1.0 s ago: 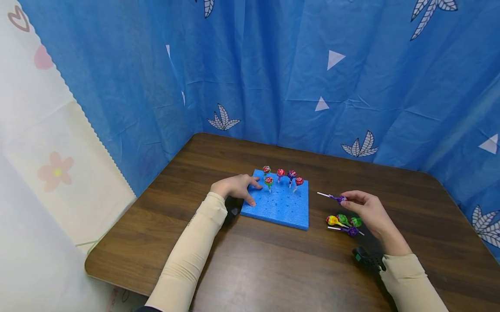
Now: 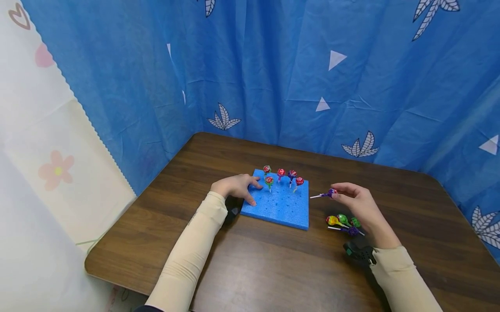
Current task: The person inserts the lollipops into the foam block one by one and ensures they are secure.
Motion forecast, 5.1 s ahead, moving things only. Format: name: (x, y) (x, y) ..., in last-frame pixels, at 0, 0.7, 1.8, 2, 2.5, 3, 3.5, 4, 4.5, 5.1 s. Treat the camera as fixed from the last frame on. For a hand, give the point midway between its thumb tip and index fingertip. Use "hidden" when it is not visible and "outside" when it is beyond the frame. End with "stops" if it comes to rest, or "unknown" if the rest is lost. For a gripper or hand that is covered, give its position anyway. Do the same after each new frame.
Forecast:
purple lollipop: (330, 193) (319, 187) (303, 184) (299, 183) (291, 182) (284, 180) (281, 181) stops
right hand: (334, 192) (322, 184) (303, 181) (300, 179) (292, 178) (285, 177) (282, 177) (280, 178) stops

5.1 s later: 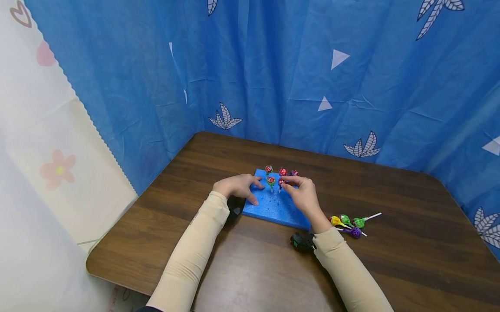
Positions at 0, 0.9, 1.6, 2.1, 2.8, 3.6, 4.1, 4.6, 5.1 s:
right hand: (282, 182) (283, 181) (318, 166) (349, 182) (349, 205) (355, 218) (358, 221) (356, 222) (354, 215)

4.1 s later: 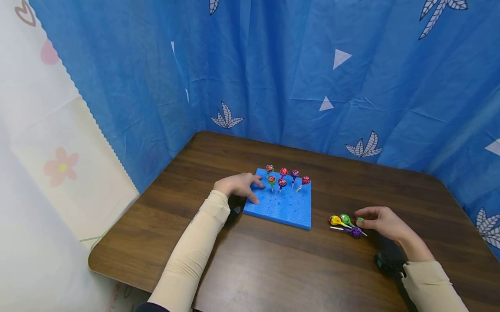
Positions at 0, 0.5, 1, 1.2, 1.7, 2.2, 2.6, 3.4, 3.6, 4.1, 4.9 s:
green lollipop: (360, 221) (359, 221) (359, 215) (358, 213) (353, 204) (347, 197) (343, 193) (334, 187) (329, 186) (321, 184) (308, 180)
right hand: (358, 221) (357, 222) (355, 215) (354, 211) (349, 202) (346, 194) (342, 190) (335, 183) (331, 182) (324, 180) (312, 177)

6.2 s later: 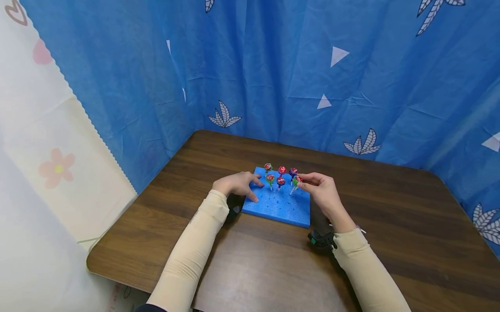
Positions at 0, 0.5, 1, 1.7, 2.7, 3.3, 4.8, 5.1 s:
right hand: (299, 180) (298, 180) (297, 180) (295, 186) (295, 185) (300, 182) (344, 202) (346, 207)

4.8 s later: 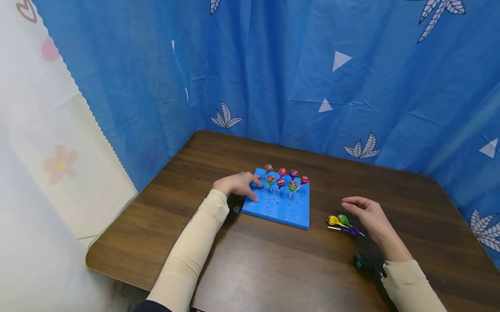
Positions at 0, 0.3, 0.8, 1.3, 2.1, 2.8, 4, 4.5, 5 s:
green lollipop: (343, 219) (343, 219) (343, 219) (343, 219) (344, 216) (344, 208) (332, 192) (325, 188) (315, 187)
right hand: (343, 203) (346, 208) (344, 217) (343, 220) (344, 217) (342, 208) (333, 191) (326, 187) (317, 185)

